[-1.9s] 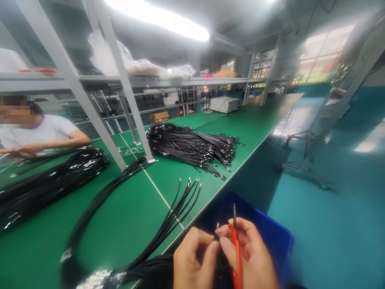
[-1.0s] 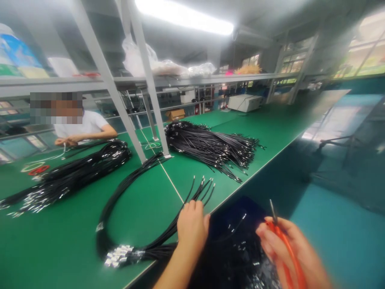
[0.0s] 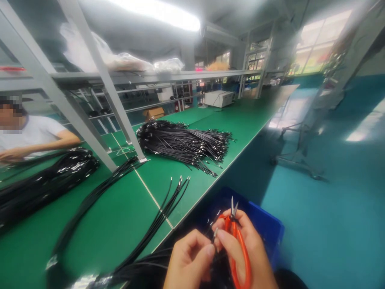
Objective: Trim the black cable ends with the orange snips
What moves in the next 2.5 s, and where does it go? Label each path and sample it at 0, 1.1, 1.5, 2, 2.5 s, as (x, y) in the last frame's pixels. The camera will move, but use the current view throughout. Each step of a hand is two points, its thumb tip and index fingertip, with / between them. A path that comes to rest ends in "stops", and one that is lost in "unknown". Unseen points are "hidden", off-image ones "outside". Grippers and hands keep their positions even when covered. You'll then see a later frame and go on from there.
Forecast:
orange-handled snips: (235, 235) (225, 245) (222, 244) (219, 238) (214, 237)
black cable: (213, 241) (202, 247) (203, 245) (199, 243) (193, 244)
left hand: (242, 243)/(236, 258) (228, 231)/(228, 245) (218, 232)/(221, 232) (221, 242)/(225, 242) (224, 248)/(219, 257)
right hand: (240, 226)/(250, 217) (233, 235)/(238, 228) (235, 233)/(239, 226) (230, 230)/(233, 226) (219, 223)/(228, 216)

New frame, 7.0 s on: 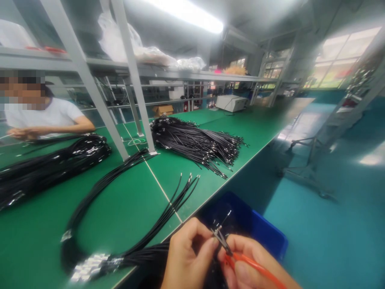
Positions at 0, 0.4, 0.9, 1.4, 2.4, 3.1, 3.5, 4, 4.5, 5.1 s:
orange-handled snips: (239, 260) (236, 259) (234, 242) (213, 263) (260, 233) (246, 241) (246, 240) (243, 242) (246, 240) (238, 234)
black cable: (214, 235) (214, 234) (181, 250) hidden hidden hidden hidden hidden hidden hidden
black cable: hidden hidden hidden (170, 210) (233, 236) (225, 241) (221, 240) (222, 242) (220, 244) (216, 233)
left hand: (237, 237)/(237, 248) (236, 237)/(236, 249) (241, 242)/(244, 248) (207, 208)/(211, 208) (262, 245)/(257, 261) unknown
right hand: (262, 261)/(248, 257) (253, 262)/(247, 259) (248, 236)/(249, 224) (236, 254)/(239, 251) (270, 227)/(273, 220) (261, 233)/(258, 228) (259, 237)/(259, 227) (255, 227)/(248, 223) (258, 235)/(258, 227) (252, 225)/(254, 219)

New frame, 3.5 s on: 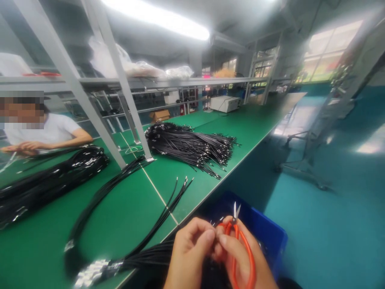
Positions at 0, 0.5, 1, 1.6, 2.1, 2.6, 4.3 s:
orange-handled snips: (236, 238) (235, 240) (237, 237) (229, 232) (225, 229) (222, 247) hidden
black cable: (214, 239) (215, 240) (213, 243) (210, 233) (204, 231) (203, 231) (207, 230)
left hand: (243, 229)/(241, 242) (242, 230)/(239, 242) (238, 229)/(236, 238) (231, 232)/(236, 236) (233, 237)/(228, 249) (235, 235)/(230, 248) (229, 236)/(235, 239)
right hand: (247, 233)/(249, 224) (245, 225)/(240, 221) (247, 232)/(248, 225) (241, 223)/(244, 217) (229, 218)/(240, 214) (231, 226)/(235, 225) unknown

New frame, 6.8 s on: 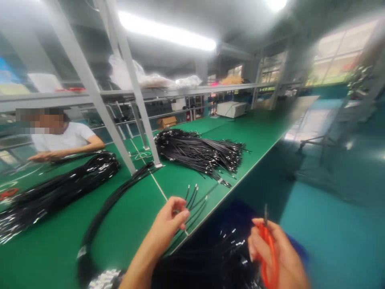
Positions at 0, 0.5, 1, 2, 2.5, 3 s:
orange-handled snips: (266, 242) (264, 243) (256, 242) (245, 247) (240, 239) (240, 237)
black cable: (183, 218) (239, 242) (234, 247) (224, 245) (220, 238) (220, 237)
left hand: (214, 211)/(215, 208) (265, 245)/(263, 256) (262, 248)/(260, 263) (249, 231)/(249, 246) (247, 229)/(248, 229) (235, 227)/(241, 225)
right hand: (276, 228)/(280, 223) (275, 239)/(283, 230) (264, 235)/(271, 227) (259, 243)/(259, 233) (253, 235)/(253, 225) (254, 233)/(254, 221)

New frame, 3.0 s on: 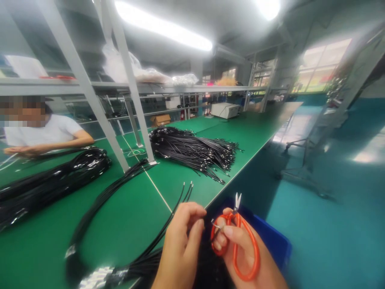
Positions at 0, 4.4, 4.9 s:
orange-handled snips: (236, 230) (246, 237) (236, 239)
left hand: (231, 221)/(237, 219) (241, 233)/(244, 243) (245, 237)/(248, 254)
right hand: (250, 225)/(249, 215) (252, 236)/(262, 223) (242, 231)/(250, 223)

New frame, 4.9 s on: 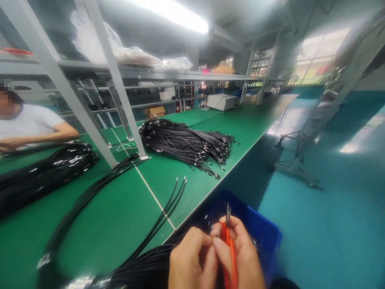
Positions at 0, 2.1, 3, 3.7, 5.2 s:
orange-handled snips: (229, 241) (249, 242) (260, 241) (200, 240) (231, 237)
black cable: (213, 237) (209, 240) (179, 252) hidden hidden
black cable: hidden hidden hidden (154, 221) (205, 247)
left hand: (239, 239)/(242, 256) (230, 240)/(233, 249) (248, 238)/(254, 246) (202, 205)/(201, 207) (236, 250)/(233, 261)
right hand: (236, 233)/(244, 222) (273, 246)/(265, 223) (269, 228)/(272, 220) (221, 234)/(224, 229) (237, 229)/(244, 219)

